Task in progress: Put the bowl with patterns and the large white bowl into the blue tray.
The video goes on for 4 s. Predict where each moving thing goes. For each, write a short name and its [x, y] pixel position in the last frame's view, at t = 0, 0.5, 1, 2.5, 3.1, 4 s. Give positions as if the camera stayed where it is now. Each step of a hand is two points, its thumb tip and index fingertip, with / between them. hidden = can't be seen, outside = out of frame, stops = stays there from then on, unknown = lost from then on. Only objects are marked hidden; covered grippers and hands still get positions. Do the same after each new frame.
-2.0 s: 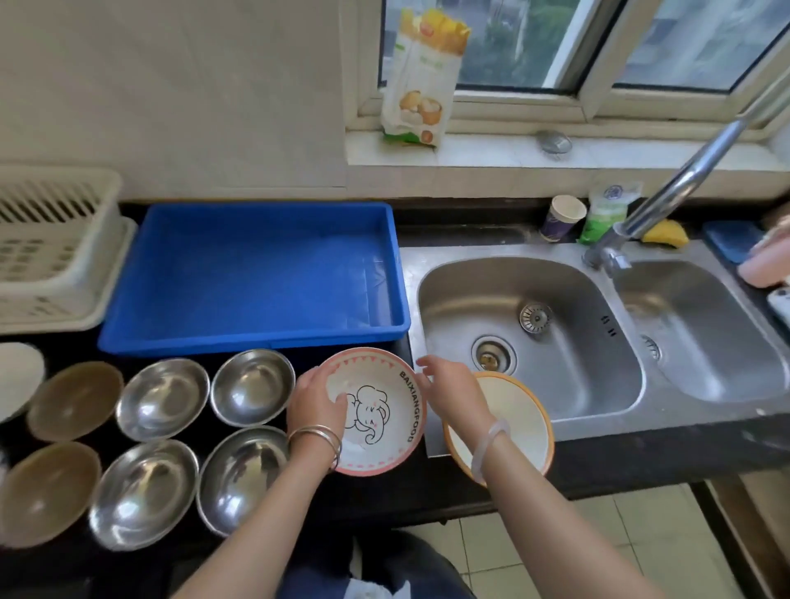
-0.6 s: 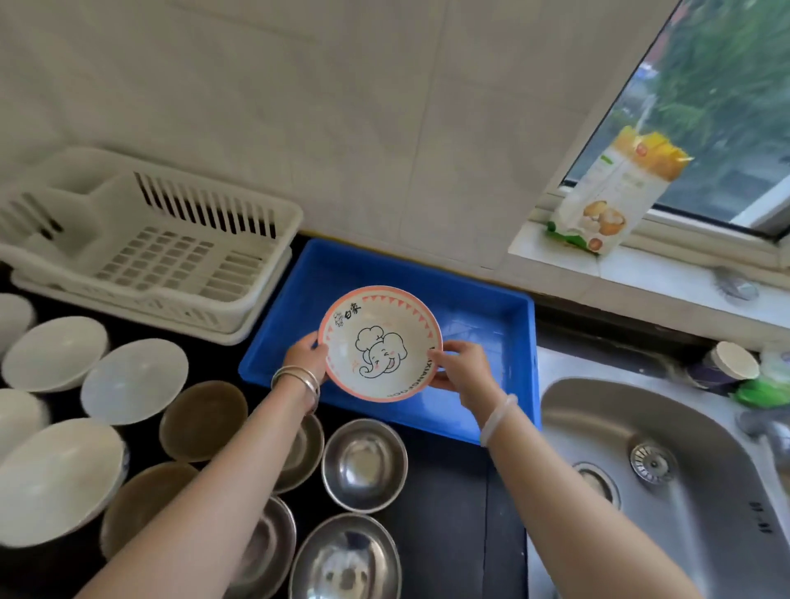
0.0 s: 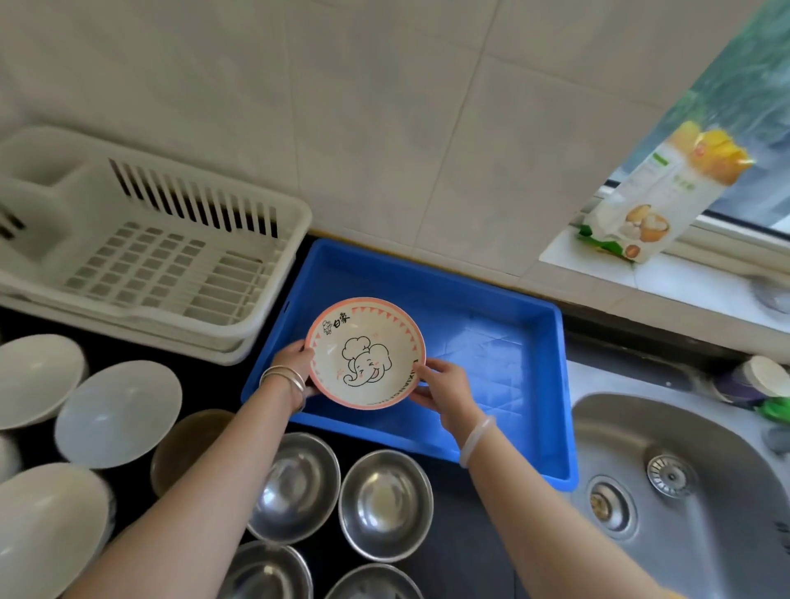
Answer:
elephant-patterned bowl with pink rim: [365, 353] [354, 330] [353, 307] [360, 339] stops
large white bowl with orange rim: hidden hidden hidden outside [625, 582] [373, 297]
left hand: [314, 355]/[323, 342] [315, 351]/[315, 346] [314, 324]/[320, 324] outside [570, 547]/[566, 540] [326, 309]/[320, 286]
right hand: [414, 367]/[408, 363] [392, 364]/[396, 356] [390, 337]/[394, 331] outside [674, 581]/[672, 573] [424, 304]/[411, 303]

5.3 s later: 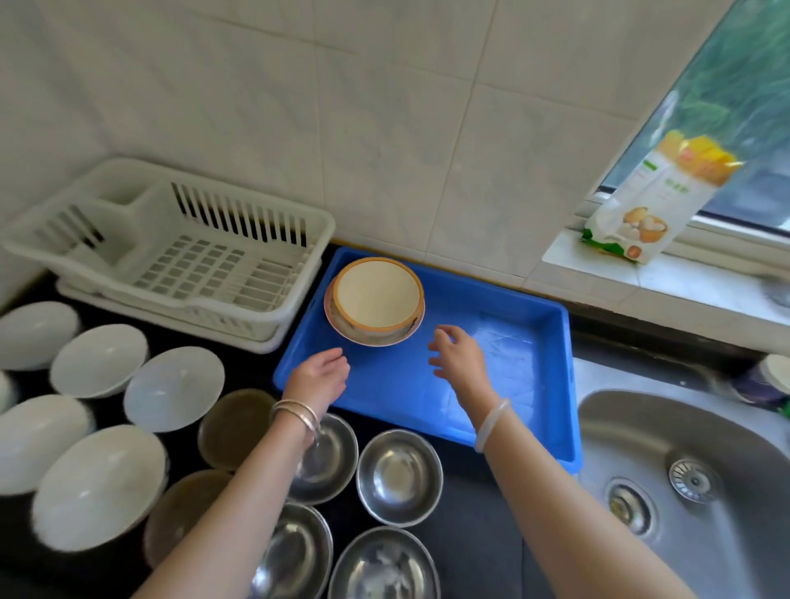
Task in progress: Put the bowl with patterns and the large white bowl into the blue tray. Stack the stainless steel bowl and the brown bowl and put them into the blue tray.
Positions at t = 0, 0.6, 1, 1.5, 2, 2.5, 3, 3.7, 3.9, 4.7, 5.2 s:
small stainless steel bowl: [399, 477] [400, 477] [427, 486] [466, 499] [441, 524] [439, 518] [473, 439] [464, 356] [464, 346] [461, 313] [460, 314]
wide stainless steel bowl: [384, 568] [384, 568] outside [418, 527] [424, 521] [435, 527] [471, 443] [463, 361] [464, 352] [461, 319] [461, 322]
left hand: [345, 365]/[341, 349] [367, 540]/[371, 508] [369, 531]/[374, 519] [388, 502]/[387, 485] [391, 509]/[391, 491] [396, 514]/[393, 493] [426, 428]/[426, 420] [431, 355]/[429, 349] [434, 351]/[432, 351] [438, 322]/[437, 324] [437, 340]/[426, 337]
right hand: [438, 332]/[432, 331] [429, 483]/[427, 487] [464, 498]/[453, 503] [502, 505]/[499, 512] [475, 521]/[480, 526] [472, 516]/[474, 510] [511, 438]/[507, 438] [493, 367]/[490, 359] [491, 359]/[490, 351] [486, 326]/[486, 322] [496, 340]/[489, 338]

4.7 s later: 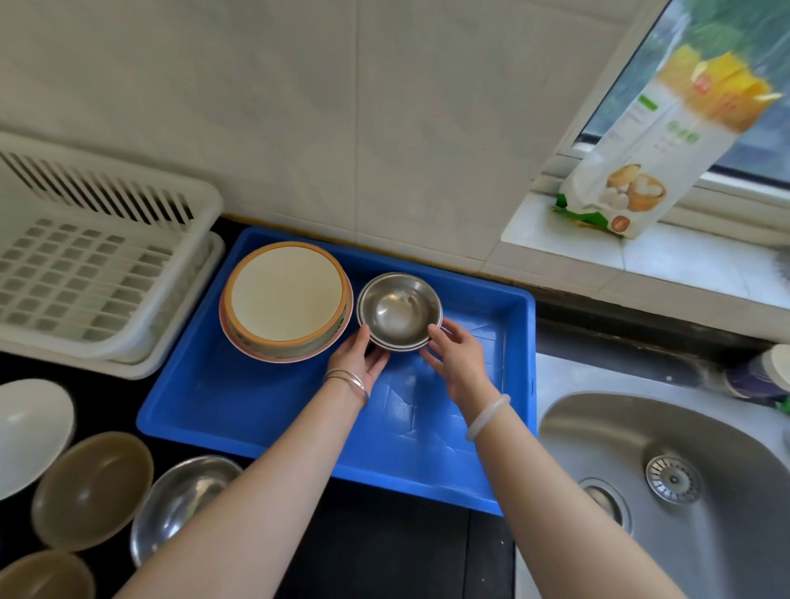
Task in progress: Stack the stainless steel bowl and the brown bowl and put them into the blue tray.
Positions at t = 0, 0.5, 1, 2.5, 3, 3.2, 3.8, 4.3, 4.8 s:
small stainless steel bowl: [180, 504] [180, 504] [180, 504] [223, 596] [239, 550] [281, 478] [409, 310] [405, 306] [402, 305]
wide stainless steel bowl: outside outside outside [231, 596] [249, 545] [287, 477] [408, 317] [402, 314] [401, 313]
left hand: [369, 324]/[373, 322] [362, 352]/[354, 344] [187, 574]/[177, 549] outside [169, 578]/[167, 565] [211, 499]/[218, 496] [370, 315]/[371, 310] [370, 313]/[363, 321] [376, 323]/[371, 325]
right hand: [431, 326]/[433, 318] [437, 349]/[429, 345] [269, 510]/[276, 484] [259, 573]/[271, 558] [284, 536]/[279, 520] [326, 469]/[321, 464] [445, 317]/[440, 320] [440, 312]/[429, 316] [435, 315]/[427, 302]

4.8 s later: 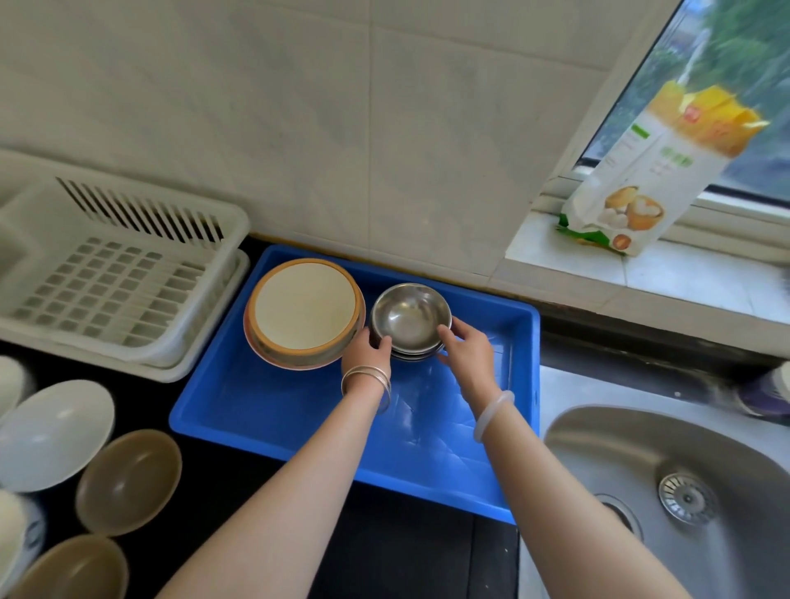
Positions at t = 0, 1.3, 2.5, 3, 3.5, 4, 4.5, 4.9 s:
brown bowl: [128, 480] [131, 480] outside [120, 539] [401, 407] [471, 379] [485, 343] [485, 339]
brown bowl: [73, 569] [91, 584] [97, 589] [146, 528] [406, 408] [471, 384] [484, 348] [484, 344]
left hand: [387, 334]/[382, 336] outside/[13, 593] outside [61, 553]/[78, 539] [361, 414]/[366, 401] [441, 391]/[454, 385] [460, 359]/[463, 346] [461, 358]/[463, 345]
right hand: [442, 327]/[435, 315] [170, 478]/[185, 469] [109, 563]/[125, 532] [171, 510]/[156, 514] [434, 432]/[427, 418] [474, 413]/[480, 398] [494, 373]/[490, 365] [498, 367]/[496, 359]

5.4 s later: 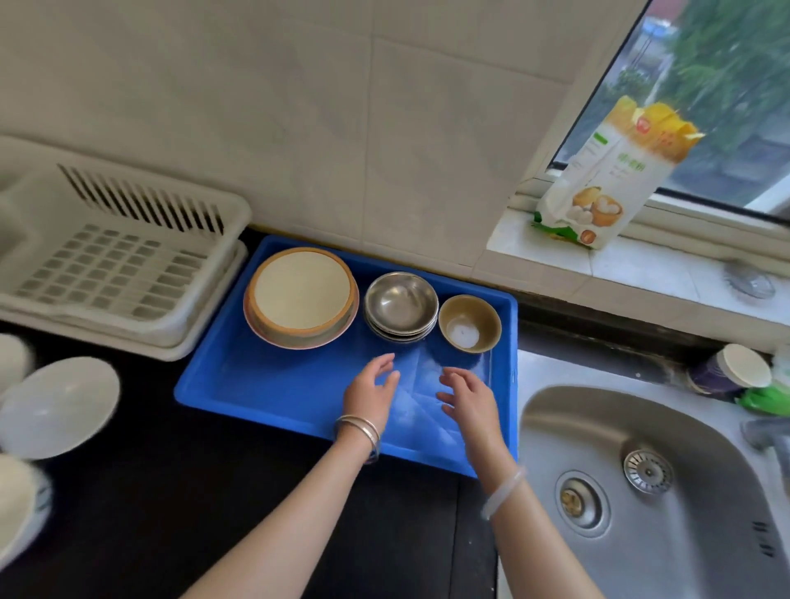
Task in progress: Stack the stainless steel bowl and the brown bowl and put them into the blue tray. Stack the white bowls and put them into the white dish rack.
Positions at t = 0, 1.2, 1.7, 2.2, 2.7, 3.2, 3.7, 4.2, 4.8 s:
white ceramic bowl: [59, 406] [85, 399] outside outside outside outside [6, 210] [76, 216] [83, 222]
white bowl with blue outer markings: [21, 506] [1, 512] [0, 539] outside [7, 515] outside [31, 226] [94, 237] [100, 244]
left hand: [395, 372]/[394, 355] outside outside outside outside outside outside [19, 229]/[30, 221] [32, 240]/[54, 245]
right hand: [451, 376]/[439, 369] [99, 424]/[114, 398] [10, 471]/[4, 468] [19, 495]/[12, 500] [12, 503]/[33, 470] [2, 452]/outside [56, 216]/[46, 213] [106, 217]/[112, 220] [111, 213]/[119, 224]

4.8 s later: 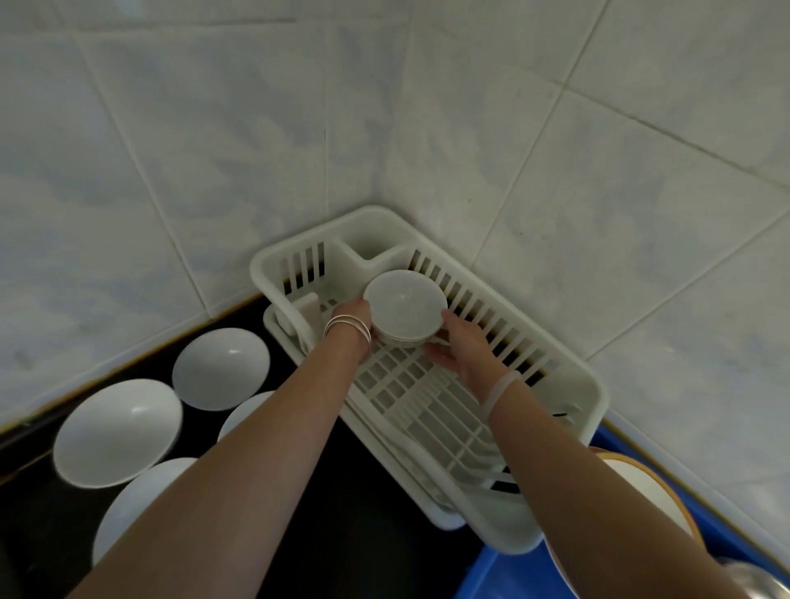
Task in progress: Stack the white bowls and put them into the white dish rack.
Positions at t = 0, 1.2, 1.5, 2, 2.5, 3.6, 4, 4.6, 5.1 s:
white ceramic bowl: [243, 414] [243, 414] [269, 447] [159, 510] [155, 533] [440, 360] [493, 374] [493, 381] [481, 394]
white ceramic bowl: [136, 500] [164, 531] [169, 523] [152, 557] [173, 534] [438, 381] [489, 395] [490, 402] [477, 417]
left hand: [366, 309]/[369, 313] [120, 555]/[97, 503] [114, 565]/[108, 521] [94, 556]/[109, 526] [113, 561]/[115, 527] [391, 362]/[392, 339] [455, 378]/[457, 362] [461, 383]/[461, 369] [411, 351]/[424, 345]
right hand: [440, 313]/[433, 320] [309, 451]/[324, 454] [312, 457]/[309, 454] [230, 493]/[223, 505] [222, 508]/[223, 514] [490, 313]/[478, 348] [516, 341]/[514, 357] [521, 355]/[520, 363] [480, 343]/[464, 355]

